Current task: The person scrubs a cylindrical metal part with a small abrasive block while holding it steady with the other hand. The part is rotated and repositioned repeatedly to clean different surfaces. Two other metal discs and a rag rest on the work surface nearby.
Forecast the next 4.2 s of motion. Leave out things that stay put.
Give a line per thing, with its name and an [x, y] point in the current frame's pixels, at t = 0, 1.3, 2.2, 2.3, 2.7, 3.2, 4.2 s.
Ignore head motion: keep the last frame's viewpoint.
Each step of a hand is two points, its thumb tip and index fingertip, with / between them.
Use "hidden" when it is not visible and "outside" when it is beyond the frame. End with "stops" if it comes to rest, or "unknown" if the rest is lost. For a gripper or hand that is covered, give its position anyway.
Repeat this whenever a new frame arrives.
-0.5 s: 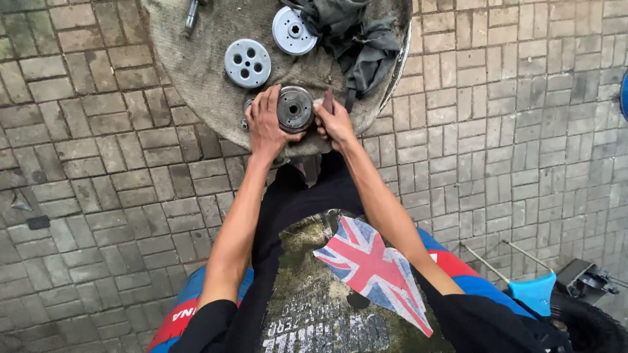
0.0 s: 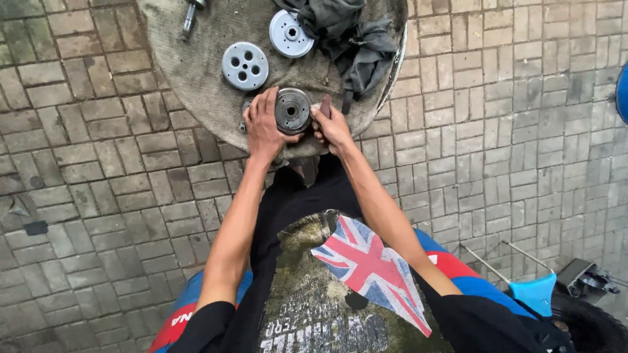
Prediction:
reddish-brown abrasive block: [325, 107] [325, 102] [325, 105] [325, 99] [325, 96] [343, 102] [322, 93]
right hand: [313, 108]/[314, 110] [314, 100]/[315, 107] [313, 102]/[313, 111] [313, 95]/[315, 104] [311, 94]/[314, 104] [331, 98]/[344, 96] [311, 97]/[321, 100]

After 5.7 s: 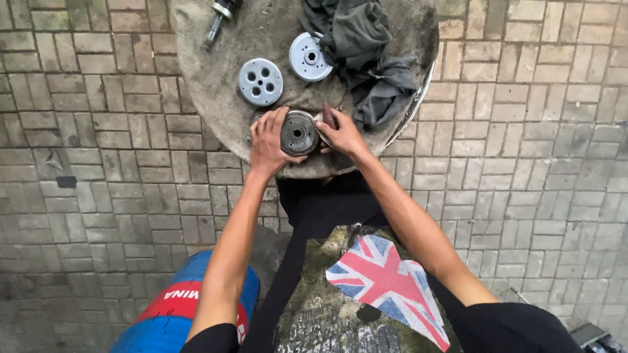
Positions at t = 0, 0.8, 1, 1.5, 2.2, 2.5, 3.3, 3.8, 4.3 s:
reddish-brown abrasive block: [328, 117] [326, 112] [318, 103] [317, 101] [319, 100] [328, 122] [334, 122] [327, 125] [313, 101]
right hand: [316, 121]/[323, 108] [314, 119]/[316, 109] [308, 109]/[310, 108] [309, 108]/[313, 109] [312, 103]/[316, 103] [321, 132]/[330, 130] [331, 132]/[334, 113] [319, 131]/[327, 132] [308, 107]/[323, 110]

